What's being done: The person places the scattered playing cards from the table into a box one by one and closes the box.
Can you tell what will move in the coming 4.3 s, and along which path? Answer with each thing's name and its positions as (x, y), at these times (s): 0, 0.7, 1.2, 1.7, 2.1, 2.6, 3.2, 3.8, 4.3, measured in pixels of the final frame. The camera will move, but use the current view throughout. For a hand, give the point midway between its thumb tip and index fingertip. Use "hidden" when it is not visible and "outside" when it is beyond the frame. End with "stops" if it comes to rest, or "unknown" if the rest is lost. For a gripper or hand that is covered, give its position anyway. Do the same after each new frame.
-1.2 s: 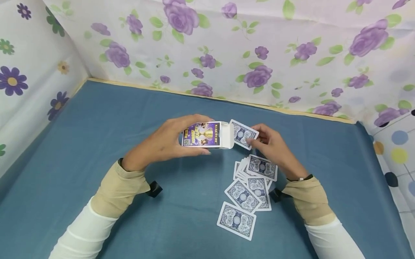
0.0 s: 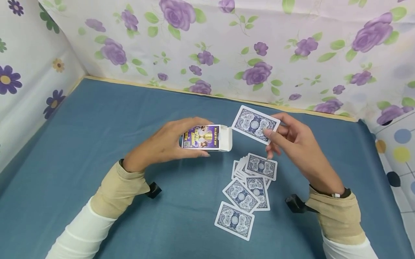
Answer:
purple playing card box: (203, 137) (202, 138) (203, 138) (204, 140) (205, 142) (208, 145) (209, 146) (210, 147) (213, 149)
blue-backed playing card: (256, 125) (240, 142) (240, 143) (239, 143) (236, 144) (230, 148) (228, 149) (225, 149) hidden
left hand: (207, 140) (207, 140) (208, 141) (210, 143) (209, 143) (212, 147) (214, 149) stops
right hand: (260, 129) (244, 141) (243, 141) (243, 142) (241, 139) (236, 143) (235, 144) (233, 143) (228, 148)

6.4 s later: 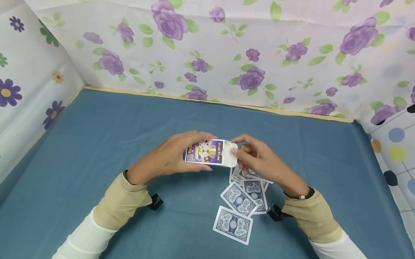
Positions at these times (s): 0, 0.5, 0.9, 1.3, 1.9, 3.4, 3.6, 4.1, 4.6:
blue-backed playing card: (258, 171) (258, 171) (258, 171) (258, 171) (258, 170) (257, 160) (256, 160) (259, 153) (263, 140)
right hand: (228, 149) (231, 152) (237, 152) (250, 155) (255, 165) (255, 161) (254, 161) (255, 152) (258, 136)

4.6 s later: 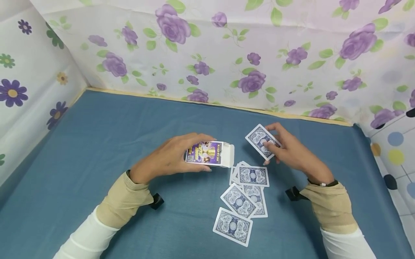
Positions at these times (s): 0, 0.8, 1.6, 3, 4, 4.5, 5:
blue-backed playing card: (263, 142) (258, 137) (244, 149) (230, 155) (224, 155) (220, 154) (218, 155)
right hand: (259, 138) (255, 130) (242, 142) (234, 143) (233, 144) (232, 144) (230, 146)

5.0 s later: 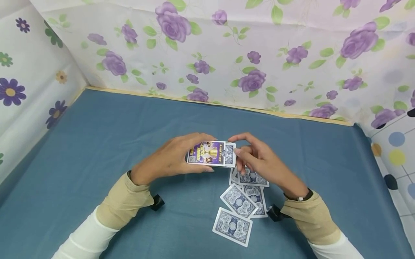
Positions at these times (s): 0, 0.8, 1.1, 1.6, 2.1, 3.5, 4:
purple playing card box: (207, 153) (208, 155) (210, 155) (209, 153) (210, 150) (205, 147) (209, 139)
blue-backed playing card: (253, 177) (253, 177) (253, 177) (253, 177) (253, 177) (263, 161) (268, 145)
left hand: (211, 155) (213, 158) (214, 157) (212, 154) (213, 152) (207, 151) (212, 142)
right hand: (230, 145) (226, 149) (226, 148) (230, 145) (232, 142) (262, 160) (266, 143)

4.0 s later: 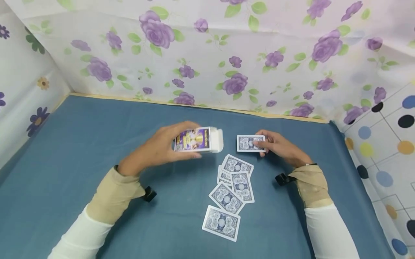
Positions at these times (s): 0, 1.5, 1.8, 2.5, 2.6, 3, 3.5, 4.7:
purple playing card box: (195, 140) (200, 110) (199, 107) (204, 115) (205, 116) (205, 117) (202, 116) (207, 121)
blue-backed playing card: (251, 143) (240, 102) (236, 107) (232, 115) (230, 116) (228, 116) (223, 114) hidden
left hand: (198, 142) (204, 113) (204, 110) (209, 118) (210, 118) (209, 120) (207, 120) (210, 123)
right hand: (251, 142) (241, 102) (239, 106) (236, 113) (235, 113) (231, 113) (237, 110) (223, 116)

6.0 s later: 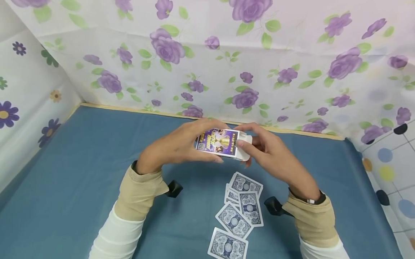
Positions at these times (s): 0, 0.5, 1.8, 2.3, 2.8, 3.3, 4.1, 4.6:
blue-backed playing card: (250, 209) (250, 209) (249, 212) (256, 205) (270, 185) (276, 147) (271, 129) (260, 140)
right hand: (233, 138) (243, 136) (242, 199) (253, 190) (270, 176) (283, 160) (283, 147) (272, 154)

